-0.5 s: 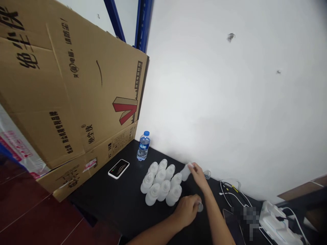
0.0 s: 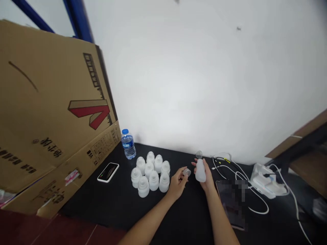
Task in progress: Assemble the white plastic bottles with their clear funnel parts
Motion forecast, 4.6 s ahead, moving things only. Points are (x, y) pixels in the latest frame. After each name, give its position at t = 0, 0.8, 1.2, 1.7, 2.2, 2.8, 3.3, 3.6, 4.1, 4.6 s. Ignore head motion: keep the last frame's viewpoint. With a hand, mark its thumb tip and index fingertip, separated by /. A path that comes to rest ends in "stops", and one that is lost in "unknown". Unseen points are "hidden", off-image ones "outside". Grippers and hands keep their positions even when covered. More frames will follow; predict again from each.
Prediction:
white plastic bottle: (201, 171) (195, 181) (192, 178) (196, 171) stops
left hand: (188, 174)/(187, 168) (179, 168)/(180, 164) (183, 171)/(180, 165) (185, 172)/(182, 170) (189, 175)/(184, 170) (191, 180)/(186, 171) (192, 181)/(186, 172) (187, 173)/(185, 174) stops
right hand: (202, 159)/(196, 159) (191, 172)/(187, 175) (190, 168)/(187, 175) (191, 170)/(194, 166) (194, 166)/(194, 167) (200, 163)/(195, 164) (199, 162)/(198, 170) (195, 163)/(194, 170) (196, 163)/(195, 170) (198, 163)/(197, 170)

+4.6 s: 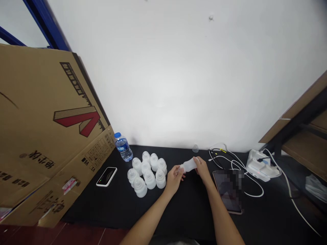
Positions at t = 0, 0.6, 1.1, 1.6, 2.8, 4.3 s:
white plastic bottle: (190, 165) (190, 168) (191, 169) (181, 169) (181, 168) (184, 172)
clear funnel nozzle: (180, 169) (180, 172) (181, 173) (173, 161) (182, 154) (187, 160)
clear dome cap: (196, 148) (196, 148) (196, 148) (196, 148) (193, 159) (188, 157)
left hand: (183, 168)/(183, 168) (187, 172)/(184, 167) (187, 174)/(187, 176) (185, 172)/(182, 165) (182, 168)/(184, 170) (185, 170)/(186, 169)

